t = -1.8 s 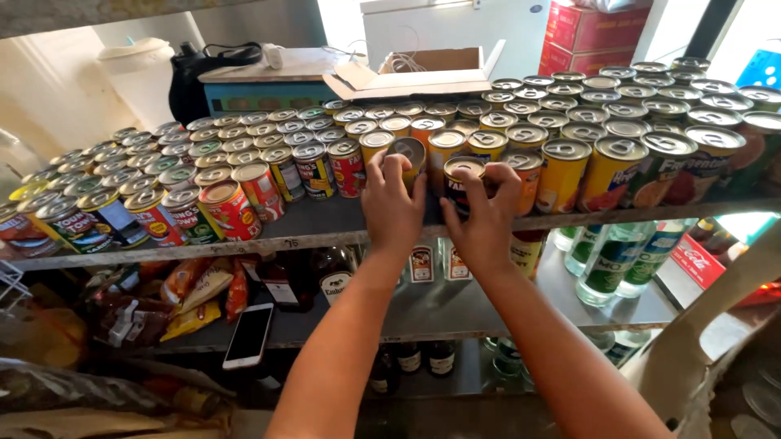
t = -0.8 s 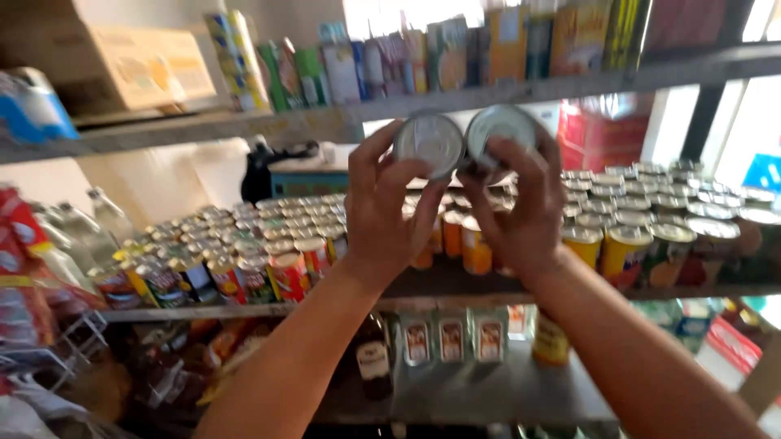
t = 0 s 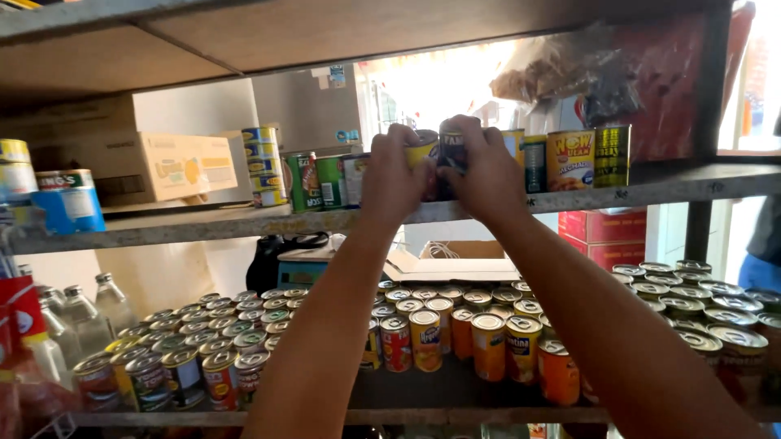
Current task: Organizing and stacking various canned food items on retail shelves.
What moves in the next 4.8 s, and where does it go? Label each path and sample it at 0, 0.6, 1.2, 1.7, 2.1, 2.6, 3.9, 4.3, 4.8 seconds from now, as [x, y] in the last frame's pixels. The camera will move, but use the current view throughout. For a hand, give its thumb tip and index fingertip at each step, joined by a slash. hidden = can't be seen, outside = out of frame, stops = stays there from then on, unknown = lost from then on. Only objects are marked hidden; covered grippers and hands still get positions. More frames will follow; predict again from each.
small yellow can: [421, 159] [436, 167] [429, 174] hidden hidden hidden hidden hidden hidden
dark Family sardine can: [453, 156] [455, 169] [453, 182] hidden hidden hidden hidden hidden hidden
red sardine can: [293, 380] [293, 380] [293, 380] [293, 380] [304, 373] [309, 380] [341, 204] [403, 172] [407, 175]
red-orange sardine can: [330, 367] [330, 367] [330, 367] [330, 367] [330, 367] [335, 370] [386, 208] [433, 172] [432, 173]
left hand: [432, 163]/[414, 141] [436, 181]/[434, 144] [424, 190]/[422, 182] [351, 319]/[344, 301] [317, 397]/[306, 370] [319, 405]/[292, 375] [353, 240]/[298, 198] [410, 182]/[383, 141] [416, 192]/[391, 147]
right hand: [446, 174]/[455, 130] [445, 184]/[464, 136] [446, 195]/[457, 157] [392, 343]/[396, 297] [350, 401]/[352, 355] [330, 398]/[343, 367] [376, 238]/[396, 199] [434, 172]/[446, 143] [429, 180]/[442, 144]

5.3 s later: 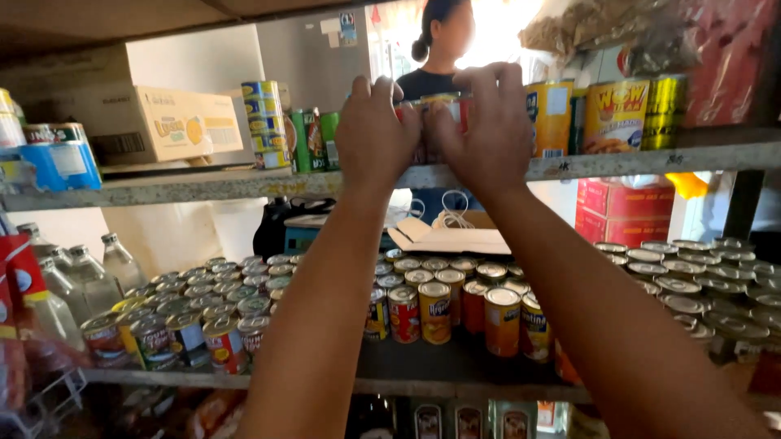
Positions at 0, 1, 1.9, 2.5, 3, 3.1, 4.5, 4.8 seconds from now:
yellow-orange can: [503, 322] [502, 318] [520, 329] [513, 96] [509, 98] [510, 102] [513, 134] [513, 134]
orange can: [566, 362] [583, 342] [596, 314] [605, 54] [564, 73] [558, 75] [602, 129] [602, 129]
yellow Argentina corned beef can: hidden [659, 359] [659, 359] [659, 359] [659, 359] [659, 359] [659, 359] [638, 364]
left hand: [411, 114]/[395, 97] [518, 349]/[500, 302] [545, 350]/[510, 290] [529, 121]/[497, 42] [536, 101]/[497, 56] [531, 101]/[493, 51] [543, 207]/[529, 178] [572, 374]/[555, 330]
right hand: [440, 107]/[462, 82] [546, 352]/[559, 317] [568, 334]/[579, 300] [557, 102]/[575, 46] [543, 93]/[563, 38] [542, 95]/[561, 38] [597, 289]/[603, 235] [624, 383]/[616, 342]

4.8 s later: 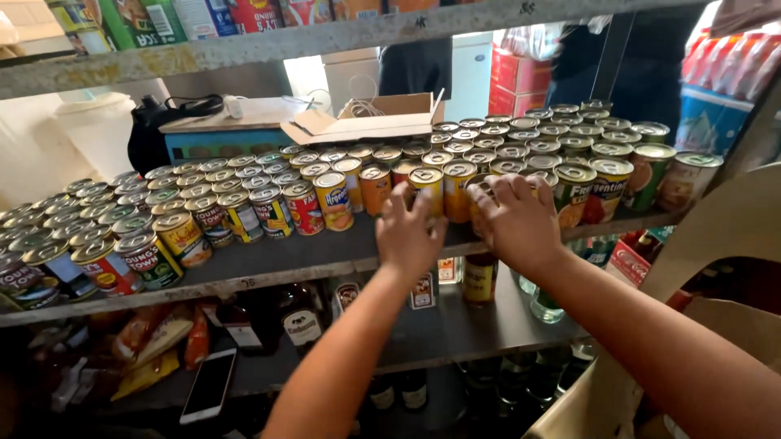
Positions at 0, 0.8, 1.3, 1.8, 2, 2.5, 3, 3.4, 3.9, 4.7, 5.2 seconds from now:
yellow Argentina corned beef can: [426, 193] [439, 193] outside outside outside outside outside outside stops
yellow Argentina corned beef can: [484, 205] [486, 196] outside outside outside outside outside outside stops
yellow Argentina corned beef can: [538, 199] [538, 199] [538, 199] [538, 199] [538, 199] [538, 199] [538, 199] [538, 199] [550, 188] [566, 142] outside
green Fresca tuna can: [572, 195] [572, 195] hidden hidden hidden hidden hidden hidden [588, 180] [616, 144] outside
left hand: [445, 225]/[432, 190] [449, 212]/[435, 182] [399, 0]/outside outside outside outside outside [424, 14]/outside [567, 209]/[548, 161] [584, 162]/[569, 108] outside
right hand: [479, 224]/[477, 192] [477, 213]/[483, 182] outside outside outside outside outside [525, 57]/[539, 9] [570, 173]/[572, 152] [614, 153]/[633, 99] outside

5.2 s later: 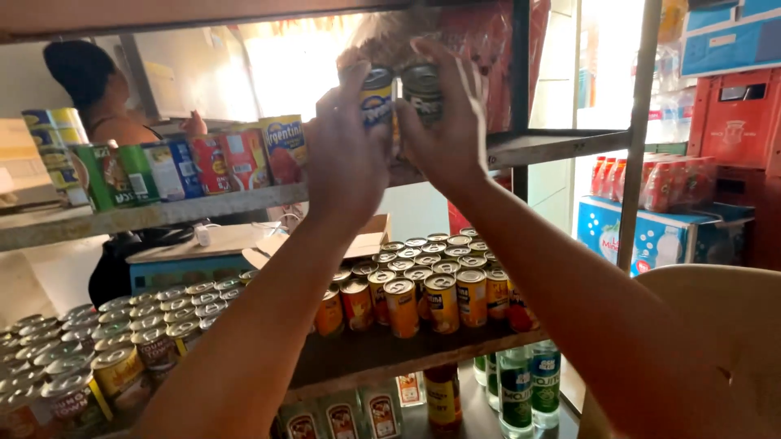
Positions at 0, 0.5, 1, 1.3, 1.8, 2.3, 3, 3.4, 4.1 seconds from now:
yellow Argentina corned beef can: [375, 104] [372, 101] [374, 111] [378, 107] [378, 115] [377, 122] stops
green Fresca tuna can: [422, 98] [407, 99] [396, 109] [397, 108] [410, 114] [422, 120] [422, 120] [422, 120] hidden
golden yellow can: hidden hidden hidden hidden hidden hidden [491, 291] [495, 292] [400, 102]
large Argentina corned beef can: hidden hidden hidden hidden hidden hidden [536, 290] [534, 286] [466, 98]
left hand: [385, 134]/[361, 74] [376, 116]/[355, 69] [384, 119]/[377, 78] [380, 117]/[376, 78] [384, 122]/[377, 80] [404, 167]/[398, 142] [503, 309]/[492, 287] [511, 311]/[501, 288] [434, 121]/[414, 86]
right hand: [401, 107]/[421, 43] [391, 98]/[395, 65] [390, 86]/[405, 77] [391, 100]/[404, 82] [401, 98]/[408, 80] [484, 203]/[493, 183] [515, 297]/[525, 275] [520, 302]/[522, 273] [447, 127]/[466, 79]

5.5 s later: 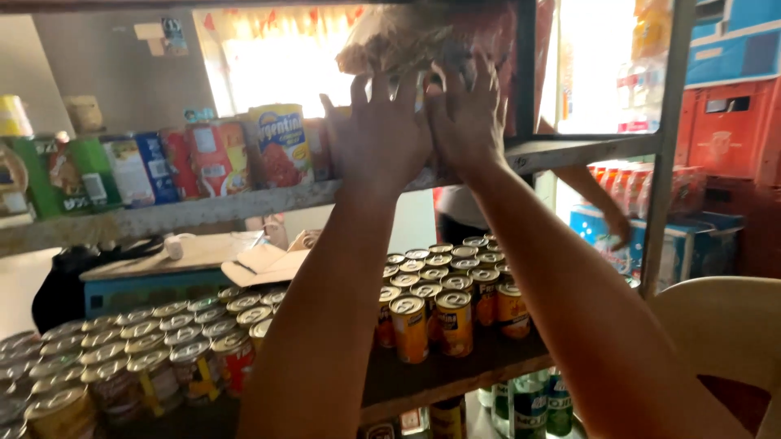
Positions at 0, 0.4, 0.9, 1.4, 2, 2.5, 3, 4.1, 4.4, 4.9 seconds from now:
golden yellow can: [412, 98] [408, 136] [408, 136] [408, 136] [408, 136] [408, 136] [408, 136] [408, 136] [408, 136] hidden
large Argentina corned beef can: [454, 85] [458, 125] stops
red and orange can: hidden hidden [356, 325] [359, 347] [317, 288] [279, 85] [281, 78] [253, 130] [245, 145] [245, 145]
yellow-orange can: [410, 329] [410, 329] [412, 326] [398, 332] [391, 252] [341, 83] [358, 107] [358, 136] [358, 143] [358, 143]
left hand: [425, 103]/[409, 72] [413, 160]/[408, 135] [363, 344]/[352, 314] [377, 366]/[361, 343] [343, 301]/[298, 258] [306, 90]/[266, 56] [294, 64]/[252, 47] [297, 115]/[283, 81] [321, 199]/[313, 169] [326, 370]/[315, 340]
right hand: [431, 93]/[441, 66] [422, 196]/[431, 148] [406, 357]/[417, 315] [392, 366]/[406, 342] [374, 275]/[396, 223] [320, 90]/[341, 45] [319, 85]/[333, 58] [311, 139]/[312, 106] [344, 255]/[338, 213] [381, 363]/[384, 313]

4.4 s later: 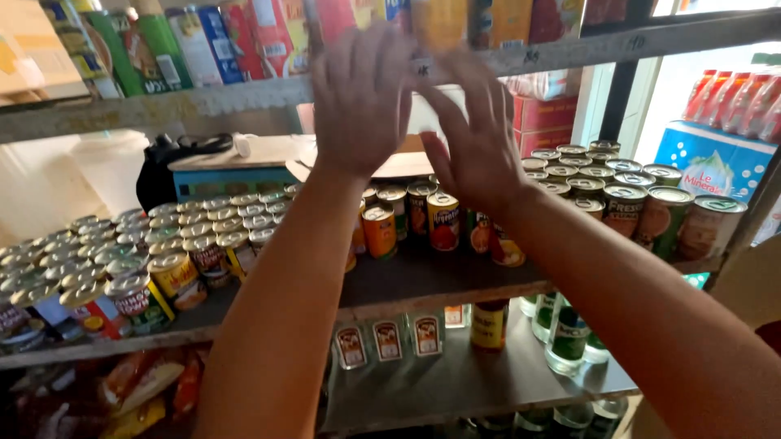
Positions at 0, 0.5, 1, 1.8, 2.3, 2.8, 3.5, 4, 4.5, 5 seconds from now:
orange can with green mark: [379, 229] [384, 235] [403, 240] outside outside outside outside outside outside outside
yellow Argentina corned beef can: [443, 221] [447, 228] [447, 236] outside outside outside outside outside outside outside
left hand: [407, 75]/[403, 38] [393, 252]/[384, 224] [412, 253]/[401, 237] [424, 40]/outside outside outside [404, 11]/outside [389, 33]/outside [386, 25]/outside [325, 241]/[303, 202]
right hand: [426, 134]/[426, 87] [442, 252]/[451, 206] [443, 252]/[455, 229] [492, 34]/outside outside outside outside [471, 31]/outside [473, 16]/outside [364, 236]/[383, 186]

